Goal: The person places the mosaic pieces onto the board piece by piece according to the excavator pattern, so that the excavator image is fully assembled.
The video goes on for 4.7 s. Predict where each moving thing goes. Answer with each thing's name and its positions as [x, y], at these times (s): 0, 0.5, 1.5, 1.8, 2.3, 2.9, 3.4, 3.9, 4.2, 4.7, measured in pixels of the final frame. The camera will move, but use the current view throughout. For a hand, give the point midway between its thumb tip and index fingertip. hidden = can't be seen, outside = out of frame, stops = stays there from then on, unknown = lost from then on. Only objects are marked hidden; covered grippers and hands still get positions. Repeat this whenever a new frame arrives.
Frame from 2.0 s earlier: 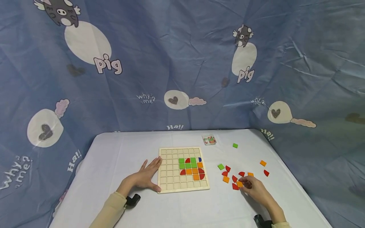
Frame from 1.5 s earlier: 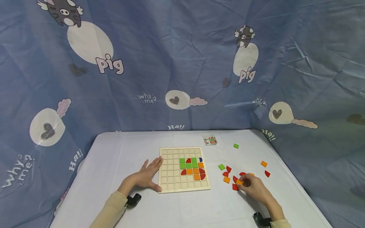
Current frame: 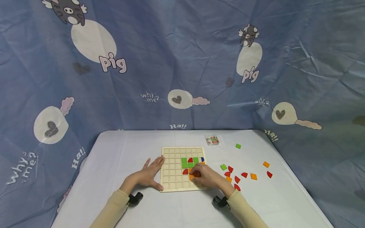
red quarter-circle tile: [245, 175] [245, 175] [245, 175] [244, 175] [243, 176] [244, 173] [241, 171] [210, 170] [192, 176] [185, 178]
right hand: [187, 178] [188, 178] [238, 174] [240, 177] [239, 176] [238, 175] [236, 174] [207, 172] [188, 177] [182, 179]

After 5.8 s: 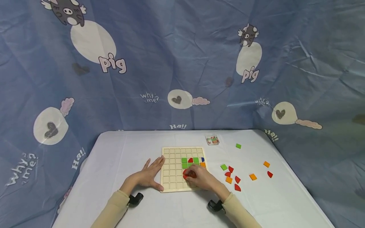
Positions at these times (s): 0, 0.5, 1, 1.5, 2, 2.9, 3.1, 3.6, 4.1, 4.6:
red quarter-circle tile: [231, 169] [231, 169] [231, 169] [231, 170] [230, 170] [216, 164] [204, 161] [189, 156] [189, 157] [184, 156]
right hand: [183, 177] [209, 172] [226, 171] [227, 170] [227, 170] [212, 164] [201, 162] [185, 156] [184, 157] [180, 156]

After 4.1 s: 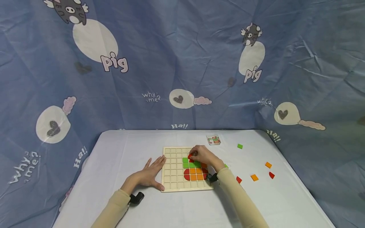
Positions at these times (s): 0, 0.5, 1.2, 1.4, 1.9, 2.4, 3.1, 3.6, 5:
orange square tile: [254, 177] [254, 177] [254, 177] [254, 177] [254, 177] [254, 177] [254, 176] [236, 166] [190, 155]
right hand: [186, 157] [182, 155] [181, 155] [182, 155] [201, 159] [241, 172] [250, 177] [230, 167] [186, 155]

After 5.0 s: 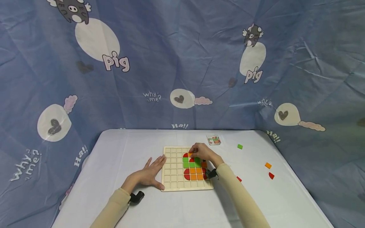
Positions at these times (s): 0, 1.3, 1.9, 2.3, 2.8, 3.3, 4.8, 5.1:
red quarter-circle tile: [228, 175] [228, 175] [228, 175] [228, 175] [228, 175] [230, 172] hidden [236, 164]
right hand: [186, 155] [231, 179] [234, 182] [233, 184] [227, 178] [223, 173] [233, 168] [231, 165]

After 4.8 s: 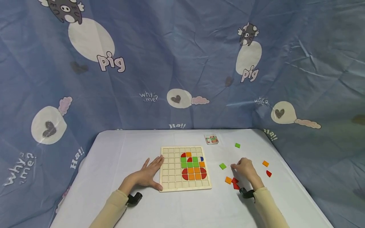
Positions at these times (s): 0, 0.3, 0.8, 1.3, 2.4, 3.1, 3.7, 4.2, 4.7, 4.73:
red quarter-circle tile: hidden [233, 163] [229, 161] [203, 156] [195, 154] stops
right hand: [231, 167] [228, 164] [224, 162] [198, 157] [191, 154] [191, 153] [232, 157] [261, 162] stops

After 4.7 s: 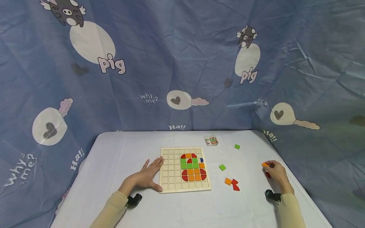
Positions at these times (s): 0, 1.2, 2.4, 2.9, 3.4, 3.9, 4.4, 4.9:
orange square tile: [265, 165] [199, 161] [177, 161] [177, 162] [177, 162] [177, 162] [177, 162] hidden
green square tile: [222, 167] [222, 167] [222, 167] [222, 167] [221, 166] [220, 166] [197, 160] [176, 160]
right hand: [262, 166] [195, 162] [173, 161] [189, 158] [214, 165] [216, 167] [193, 161] [172, 161]

